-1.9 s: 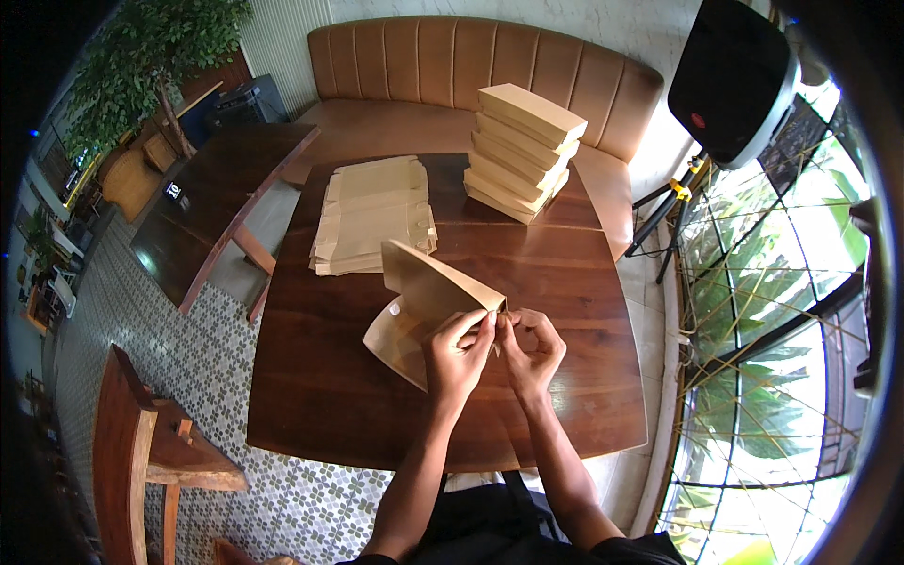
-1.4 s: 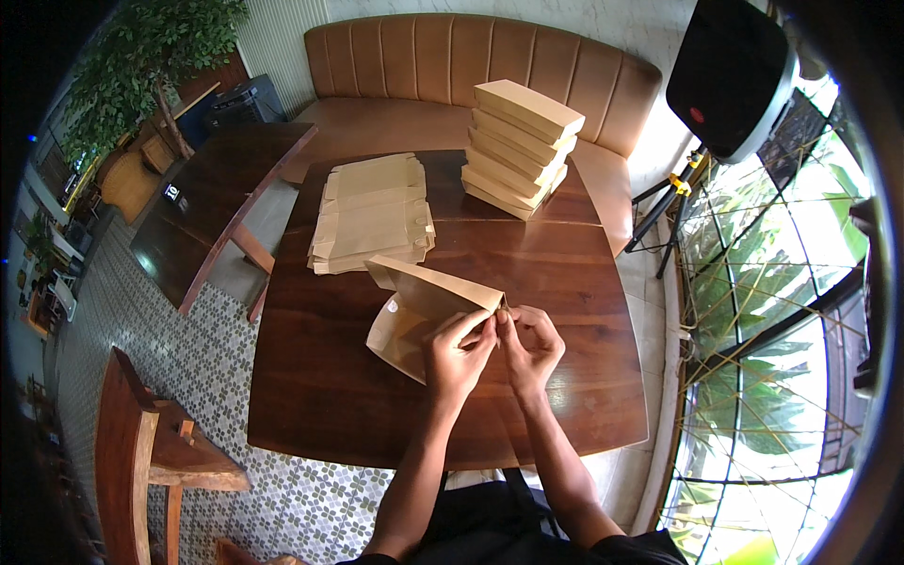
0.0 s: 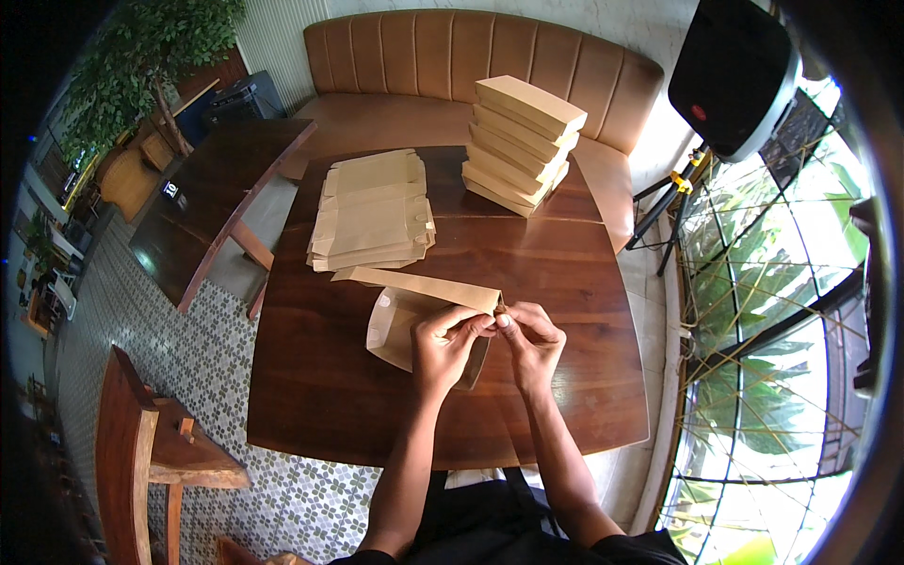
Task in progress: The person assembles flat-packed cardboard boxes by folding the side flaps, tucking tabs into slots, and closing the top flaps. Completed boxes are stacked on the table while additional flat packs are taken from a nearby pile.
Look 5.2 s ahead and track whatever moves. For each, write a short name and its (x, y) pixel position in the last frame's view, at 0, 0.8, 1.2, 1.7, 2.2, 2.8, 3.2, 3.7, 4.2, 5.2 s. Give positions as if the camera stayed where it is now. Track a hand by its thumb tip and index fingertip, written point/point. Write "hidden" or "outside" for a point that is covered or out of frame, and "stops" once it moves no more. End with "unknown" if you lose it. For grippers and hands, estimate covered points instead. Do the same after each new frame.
brown cardboard clamshell box: (417, 318) (427, 316) (438, 317) (437, 325) (432, 324) (441, 321) (473, 350) (491, 324) (496, 323) (510, 324)
left hand: (487, 318)/(489, 308) (487, 314)/(489, 302) (493, 321)/(499, 300) (492, 342)/(496, 311) (491, 331)/(495, 321) (476, 337)/(476, 323) (412, 307)/(410, 298) (420, 335)/(419, 328) (431, 350)/(429, 341) (443, 342)/(442, 337)
right hand: (497, 321)/(502, 313) (492, 321)/(509, 312) (495, 317)/(502, 287) (495, 326)/(503, 305) (485, 345)/(499, 311) (499, 306)/(485, 280) (512, 301)/(499, 288) (444, 333)/(450, 338) (461, 350)/(462, 344) (460, 348)/(460, 337)

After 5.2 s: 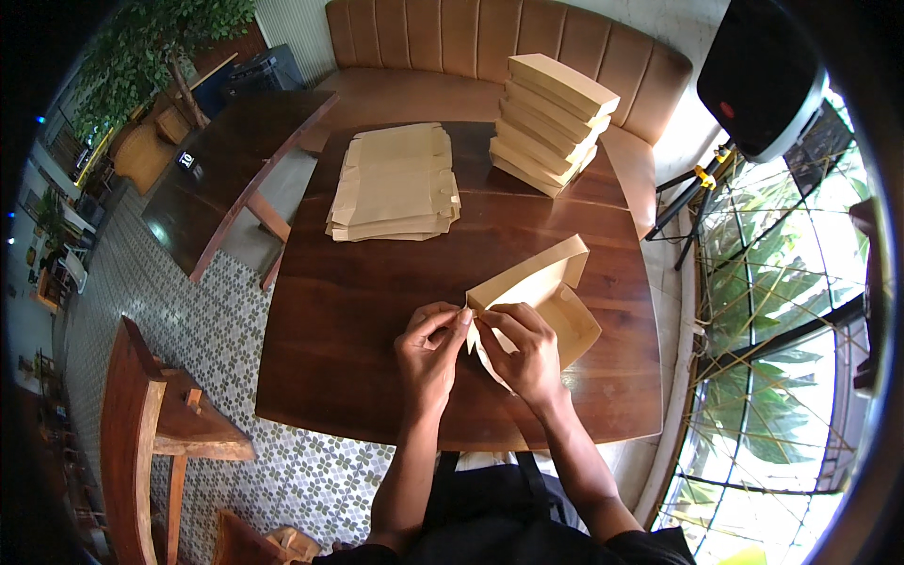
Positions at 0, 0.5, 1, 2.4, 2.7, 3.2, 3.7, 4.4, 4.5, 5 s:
brown cardboard clamshell box: (537, 304) (540, 290) (540, 300) (534, 310) (535, 291) (524, 290) (531, 303) (525, 293) (524, 293) (527, 285)
right hand: (484, 325)/(485, 314) (490, 308)/(490, 296) (485, 313)/(484, 302) (489, 319)/(484, 309) (497, 313)/(493, 305) (492, 321)/(492, 309) (488, 322)/(489, 311) (488, 317)/(490, 305) stops

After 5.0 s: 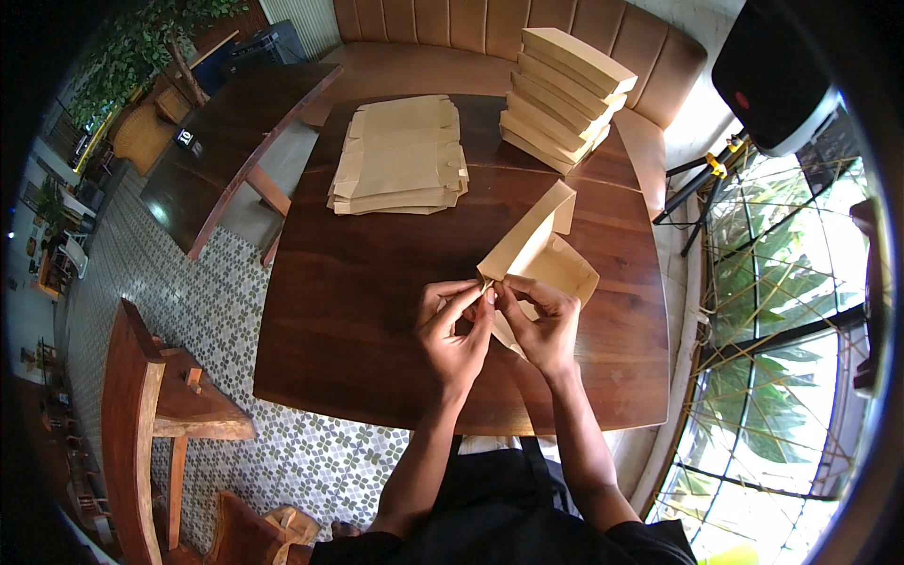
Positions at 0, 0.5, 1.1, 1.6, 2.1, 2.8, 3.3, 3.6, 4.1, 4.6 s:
brown cardboard clamshell box: (540, 264) (538, 267) (542, 266) (537, 261) (540, 265) (550, 283) (551, 284) (551, 286) (553, 281) (547, 279)
left hand: (489, 295)/(484, 283) (489, 295)/(485, 285) (493, 295)/(491, 283) (497, 300)/(493, 292) (498, 303)/(496, 291) (487, 299)/(484, 286) (486, 299)/(482, 284) (485, 297)/(482, 282) (496, 289)/(485, 277) (478, 280)/(470, 266)
right hand: (500, 293)/(501, 280) (501, 294)/(502, 278) (505, 293)/(510, 284) (506, 296)/(511, 288) (507, 299)/(510, 289) (505, 298)/(509, 288) (509, 290)/(507, 281) (503, 288)/(502, 278) (507, 280)/(511, 274) (486, 269)/(487, 264)

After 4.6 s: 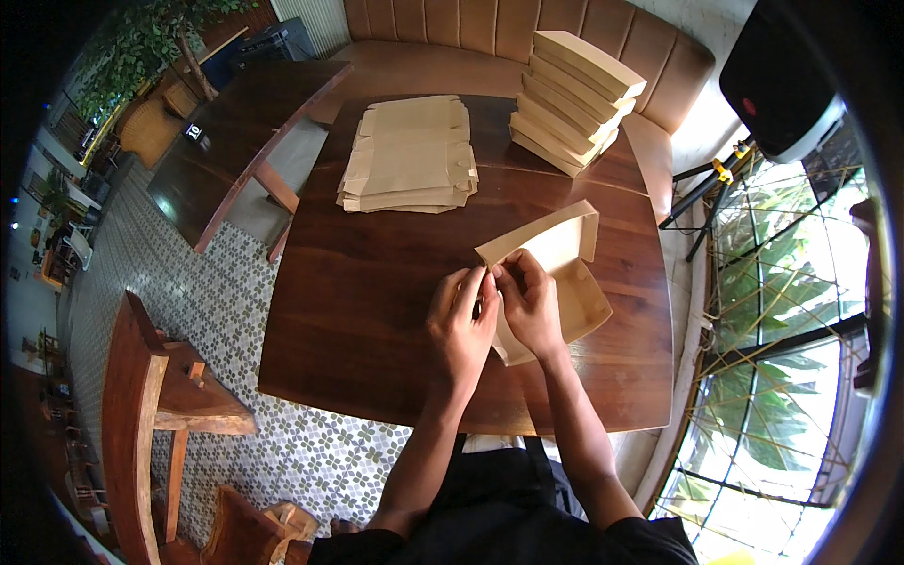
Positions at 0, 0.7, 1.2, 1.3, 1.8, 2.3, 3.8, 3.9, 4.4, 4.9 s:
brown cardboard clamshell box: (555, 280) (524, 314) (504, 338) (504, 337) (500, 310) (507, 326) (507, 329) (506, 321) (506, 319) (507, 309)
left hand: (487, 279)/(479, 265) (459, 261)/(458, 248) (466, 262)/(465, 249) (467, 260)/(466, 248) (447, 260)/(435, 238) (440, 320)/(435, 315) (429, 321)/(443, 326) (435, 324)/(444, 326) (450, 337)/(448, 331) (451, 333)/(449, 323)
right hand: (495, 269)/(496, 264) (504, 254)/(492, 229) (521, 268)/(502, 254) (520, 270)/(503, 255) (565, 271)/(561, 239) (568, 320)/(570, 305) (579, 322)/(572, 303) (569, 327)/(571, 310) (562, 331)/(561, 325) (562, 326)/(556, 326)

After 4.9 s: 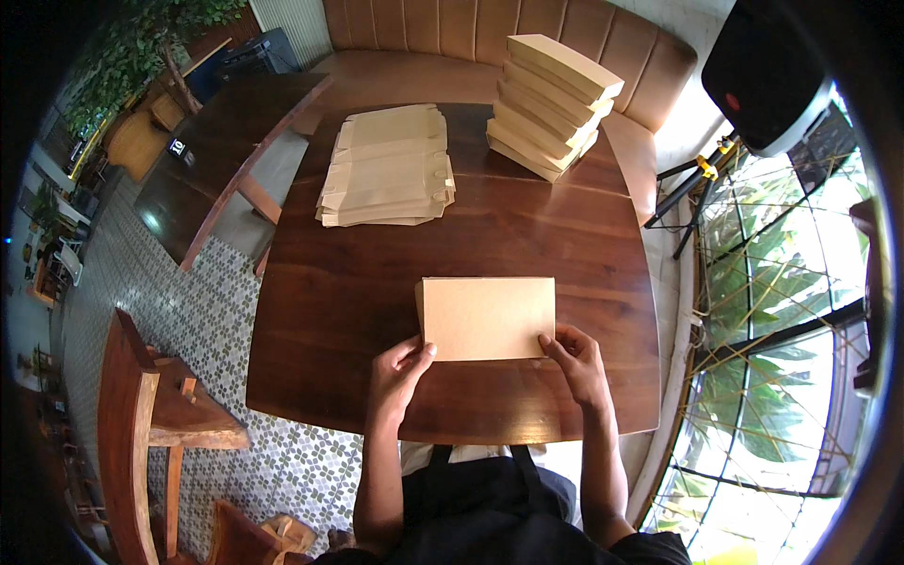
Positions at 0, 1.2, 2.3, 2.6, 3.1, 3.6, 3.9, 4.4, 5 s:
brown cardboard clamshell box: (487, 319) (489, 296) (478, 271) (478, 272) (479, 270) (478, 269) (474, 276) (547, 245) (498, 170)
left hand: (431, 345)/(430, 335) (434, 323)/(430, 319) (424, 269)/(412, 259) (424, 272)/(419, 274) (422, 271)/(414, 261) (429, 262)/(428, 258) (406, 274)/(409, 260) (442, 281)/(446, 272) (453, 289)/(458, 284)
right hand: (543, 335)/(538, 334) (534, 319)/(540, 317) (521, 282)/(536, 266) (521, 282)/(535, 272) (519, 281)/(533, 271) (518, 277)/(528, 269) (519, 290)/(528, 270) (578, 265)/(585, 264) (523, 218)/(558, 212)

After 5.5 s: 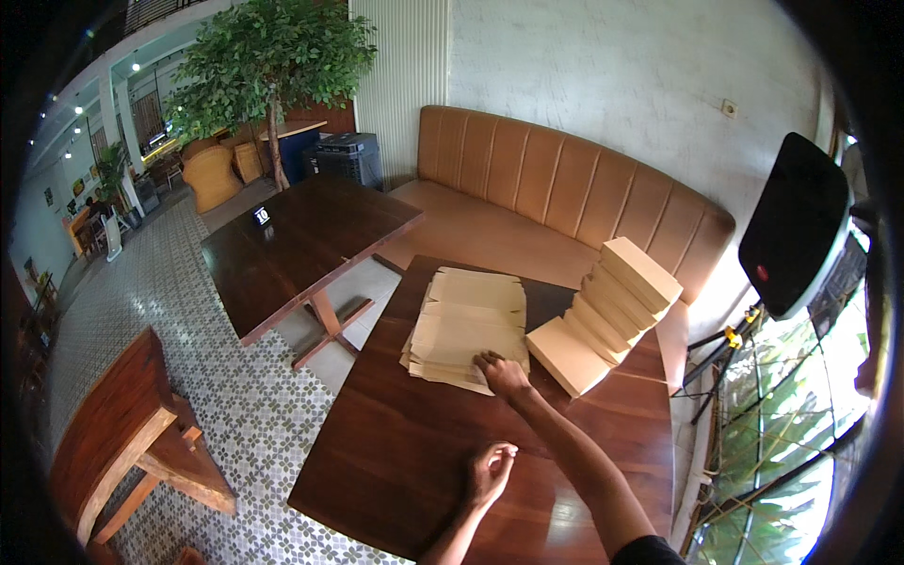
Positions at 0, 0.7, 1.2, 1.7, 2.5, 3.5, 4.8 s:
flat cardboard box blank: (469, 325) (520, 470) (535, 485) (539, 499) stops
left hand: (511, 451)/(513, 450) (438, 439)/(448, 423) (468, 436)/(460, 417) (579, 418)/(568, 434) (572, 449)/(567, 447) (567, 449)/(564, 445) (575, 448)/(572, 443)
right hand: (483, 371)/(476, 355) (554, 536)/(544, 529) (582, 438)/(582, 433) (582, 447)/(583, 440) stops

